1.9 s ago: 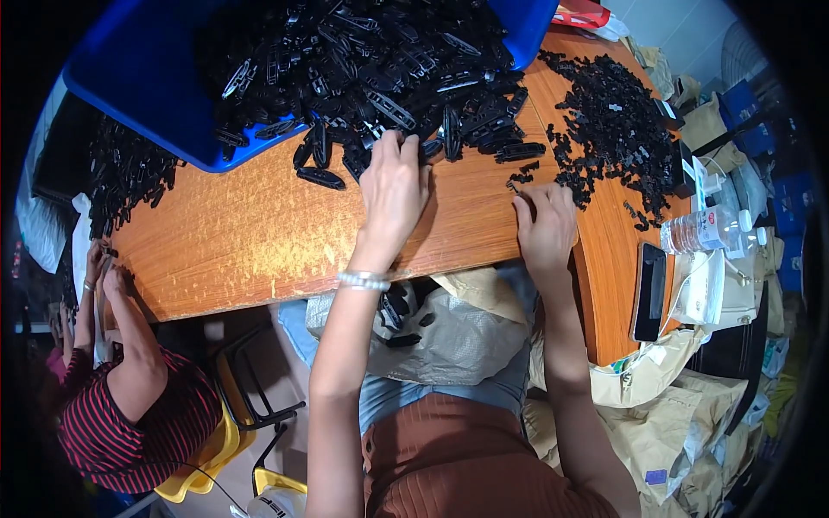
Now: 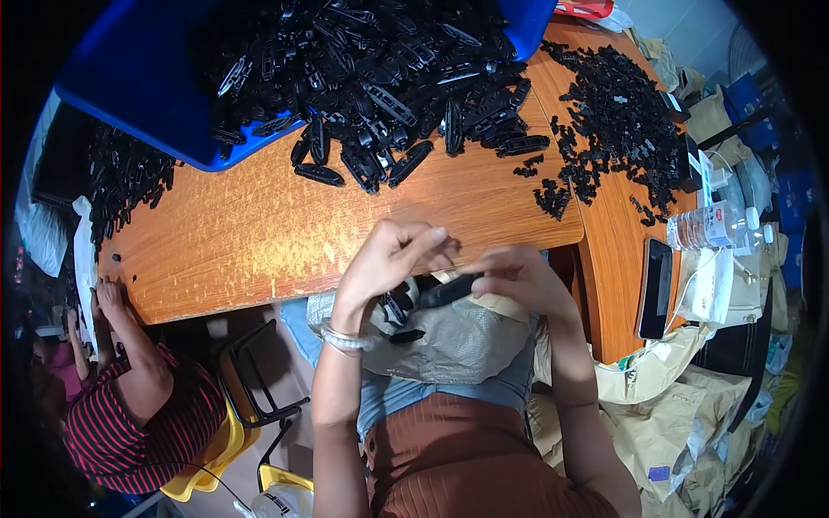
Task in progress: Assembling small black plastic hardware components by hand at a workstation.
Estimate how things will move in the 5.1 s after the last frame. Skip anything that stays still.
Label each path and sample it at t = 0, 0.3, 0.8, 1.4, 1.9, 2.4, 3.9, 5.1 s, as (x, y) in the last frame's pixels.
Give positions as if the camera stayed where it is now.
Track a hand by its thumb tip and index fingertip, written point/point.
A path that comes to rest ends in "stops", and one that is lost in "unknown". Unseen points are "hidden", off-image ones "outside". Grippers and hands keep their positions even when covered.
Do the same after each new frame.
black oblong plastic clip: (411, 163) (418, 163) (442, 198) (461, 254) (450, 258) hidden hidden hidden
black oblong plastic clip: (504, 133) (504, 133) (504, 133) (504, 133) (504, 133) (504, 133) (472, 241) (437, 291)
small black plastic insert: (525, 171) (523, 172) (510, 208) (468, 247) (462, 253) hidden hidden hidden
left hand: (445, 234)/(450, 239) (419, 180)/(414, 172) (438, 218)/(422, 208) (466, 268)/(458, 242) (455, 264)/(451, 249) (495, 167)/(497, 157) (465, 247)/(471, 221) (436, 262)/(442, 248)
right hand: (479, 285)/(469, 272) (529, 169)/(532, 165) (517, 198)/(503, 183) (483, 248)/(477, 236) (474, 263)/(474, 244) (542, 183)/(537, 176) (499, 222)/(498, 210) (467, 280)/(458, 268)

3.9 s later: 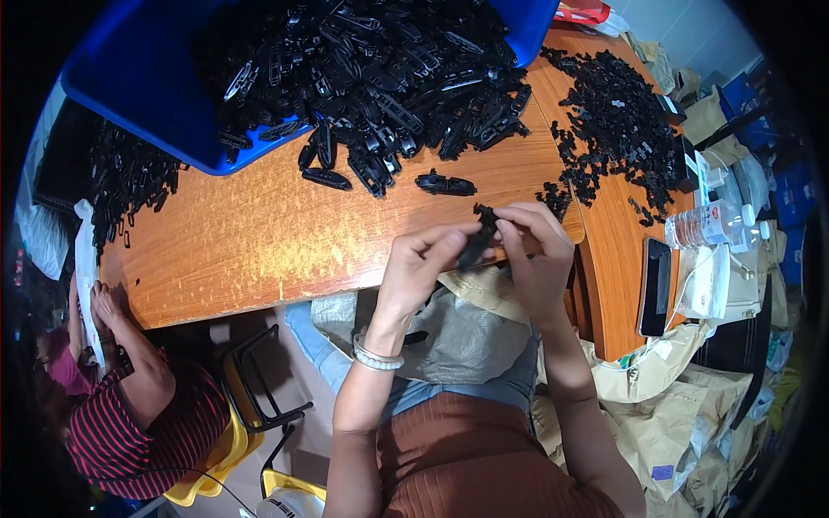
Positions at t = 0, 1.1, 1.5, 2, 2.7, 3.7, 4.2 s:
black oblong plastic clip: (477, 242) (442, 292) (427, 329) hidden hidden hidden hidden
black oblong plastic clip: (446, 185) (446, 185) (452, 185) (395, 208) (432, 233) (407, 306) hidden
small black plastic insert: (434, 174) (434, 174) (434, 174) (434, 174) (434, 226) hidden hidden
left hand: (470, 248)/(475, 223) (441, 263)/(447, 250) (446, 186)/(441, 171) (398, 218)/(385, 216) (436, 241)/(422, 213) (428, 302)/(432, 290) (484, 188)/(496, 149)
right hand: (503, 224)/(501, 212) (472, 281)/(463, 268) (492, 201)/(481, 197) (433, 176)/(446, 160) (456, 225)/(446, 213) (509, 166)/(502, 165) (481, 97)/(486, 80)

